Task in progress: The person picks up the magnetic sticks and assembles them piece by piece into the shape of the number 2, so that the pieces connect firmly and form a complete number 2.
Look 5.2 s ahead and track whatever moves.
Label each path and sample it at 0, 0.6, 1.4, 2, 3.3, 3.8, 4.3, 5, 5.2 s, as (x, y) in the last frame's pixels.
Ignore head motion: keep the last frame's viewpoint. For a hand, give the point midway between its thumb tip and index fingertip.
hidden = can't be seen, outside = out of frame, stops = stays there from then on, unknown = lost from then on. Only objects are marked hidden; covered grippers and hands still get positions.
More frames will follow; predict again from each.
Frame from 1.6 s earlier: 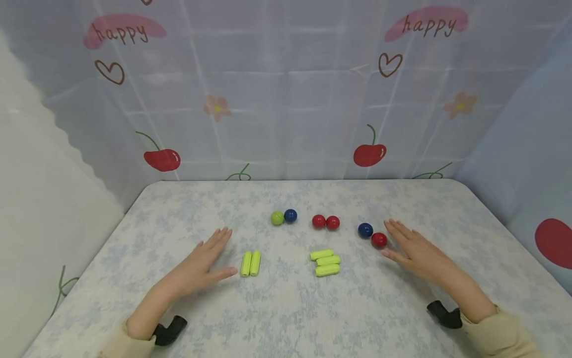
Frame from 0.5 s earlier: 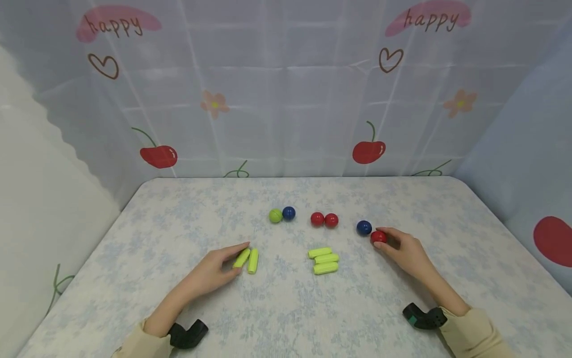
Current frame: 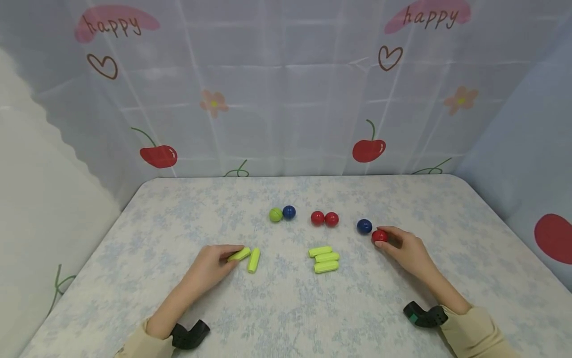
lime green magnetic stick: (240, 255) (252, 244) (300, 266) (309, 283) (313, 288) stops
red magnetic ball: (379, 237) (378, 233) (348, 262) (334, 287) stops
green magnetic ball: (275, 215) (275, 215) (275, 215) (275, 215) (275, 215) (277, 214) (274, 223) (285, 285) (287, 287)
left hand: (244, 255) (255, 245) (303, 265) (315, 283) (282, 205) (282, 214) (281, 224) (292, 285) (294, 287)
right hand: (380, 235) (377, 232) (348, 264) (333, 287) stops

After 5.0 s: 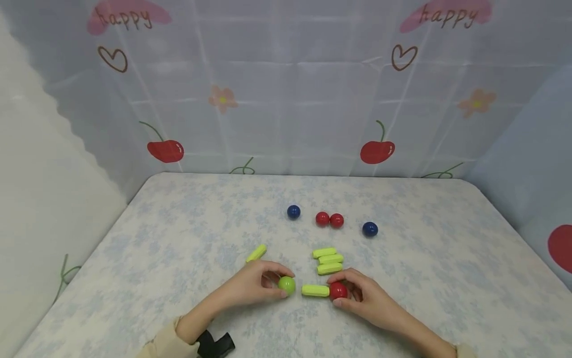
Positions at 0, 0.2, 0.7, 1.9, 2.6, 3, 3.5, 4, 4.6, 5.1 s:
lime green magnetic stick: (324, 253) (324, 253) (324, 253) (323, 252) (336, 237) (355, 281) (353, 314) (342, 315) (341, 313) (338, 312)
left hand: (294, 286) (296, 288) (300, 292) (309, 293) (309, 293) (309, 293) (309, 292) (309, 292) (308, 290) (315, 287)
right hand: (332, 291) (331, 291) (329, 291) (332, 248) (342, 239) (353, 267) (344, 292) (334, 292) stops

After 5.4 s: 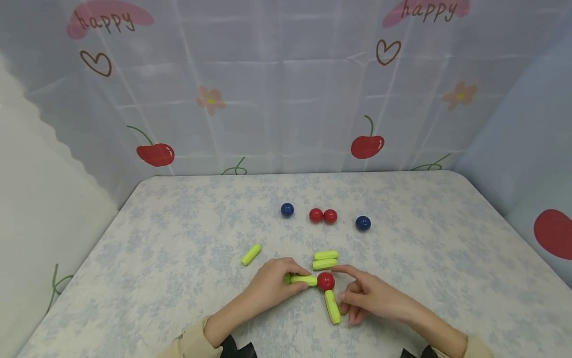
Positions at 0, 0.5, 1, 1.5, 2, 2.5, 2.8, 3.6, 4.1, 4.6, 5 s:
blue magnetic ball: (363, 223) (363, 223) (363, 223) (358, 245) (354, 313) (345, 323) (342, 324) stops
lime green magnetic stick: (251, 255) (251, 255) (251, 255) (251, 255) (251, 255) (251, 255) (251, 255) (252, 253) (253, 252) (255, 250) (300, 313)
left hand: (313, 282) (319, 278) (320, 278) (319, 276) (319, 276) (319, 275) (317, 276) (289, 239) (255, 248) (256, 258) (298, 318)
right hand: (336, 281) (367, 231) (363, 221) (356, 247) (347, 300) (340, 316) (338, 318) (335, 318) stops

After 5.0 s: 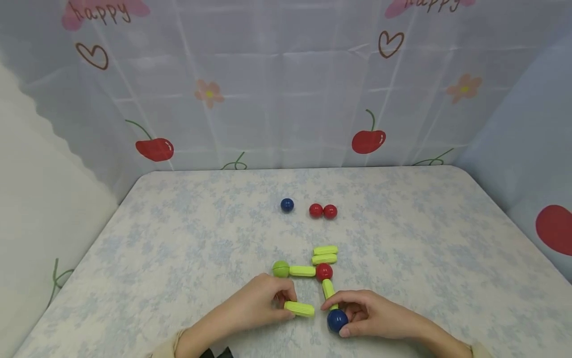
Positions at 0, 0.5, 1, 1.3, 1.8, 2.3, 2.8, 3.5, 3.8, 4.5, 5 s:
lime green magnetic stick: (299, 309) (311, 319) stops
red magnetic ball: (316, 211) (316, 211) (316, 211) (316, 211) (316, 211) (316, 211) (305, 218) (282, 313) (284, 314) stops
left hand: (297, 314) (308, 325) (311, 327) (308, 298) (313, 208) (322, 212) (310, 221) (289, 314) (292, 317) stops
right hand: (334, 318) (332, 318) (327, 322) (326, 321) (326, 322) (327, 323) (327, 323) (326, 320) (325, 319) (337, 277) (331, 263)

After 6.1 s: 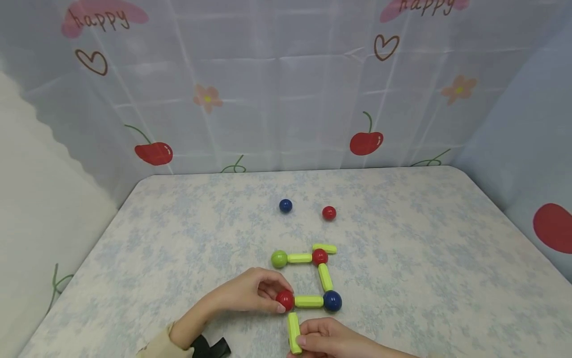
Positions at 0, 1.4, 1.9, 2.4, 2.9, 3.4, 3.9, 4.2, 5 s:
lime green magnetic stick: (300, 259) (295, 246) stops
red magnetic ball: (320, 258) (314, 245) stops
green magnetic ball: (279, 259) (275, 246) stops
lime green magnetic stick: (325, 277) (318, 264) stops
blue magnetic ball: (333, 300) (324, 285) stops
lime green magnetic stick: (309, 301) (301, 284) stops
red magnetic ball: (285, 300) (280, 283) (280, 283) (279, 282) stops
lime green magnetic stick: (294, 333) (280, 307) stops
red magnetic ball: (329, 213) (329, 213) (329, 213) (328, 212) (330, 218) (324, 243) (296, 329) (284, 337) (283, 334)
left hand: (291, 302) (286, 281) stops
right hand: (297, 340) (303, 317) (338, 216) (329, 210) (330, 215) (323, 241) (296, 323) (287, 333) (284, 328)

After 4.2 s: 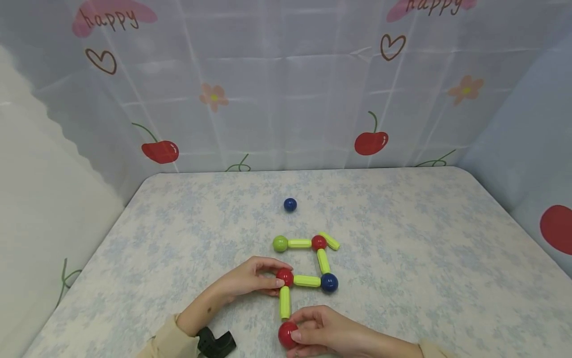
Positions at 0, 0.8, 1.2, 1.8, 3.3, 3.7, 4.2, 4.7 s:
lime green magnetic stick: (331, 241) (331, 241) (331, 241) (331, 241) (309, 322) stops
left hand: (291, 277) (291, 280) (293, 282) (292, 281) (290, 275) (288, 287) (292, 327) (292, 326)
right hand: (291, 330) (288, 326) (290, 326) (340, 242) (318, 324) (317, 323) (317, 323) (324, 239)

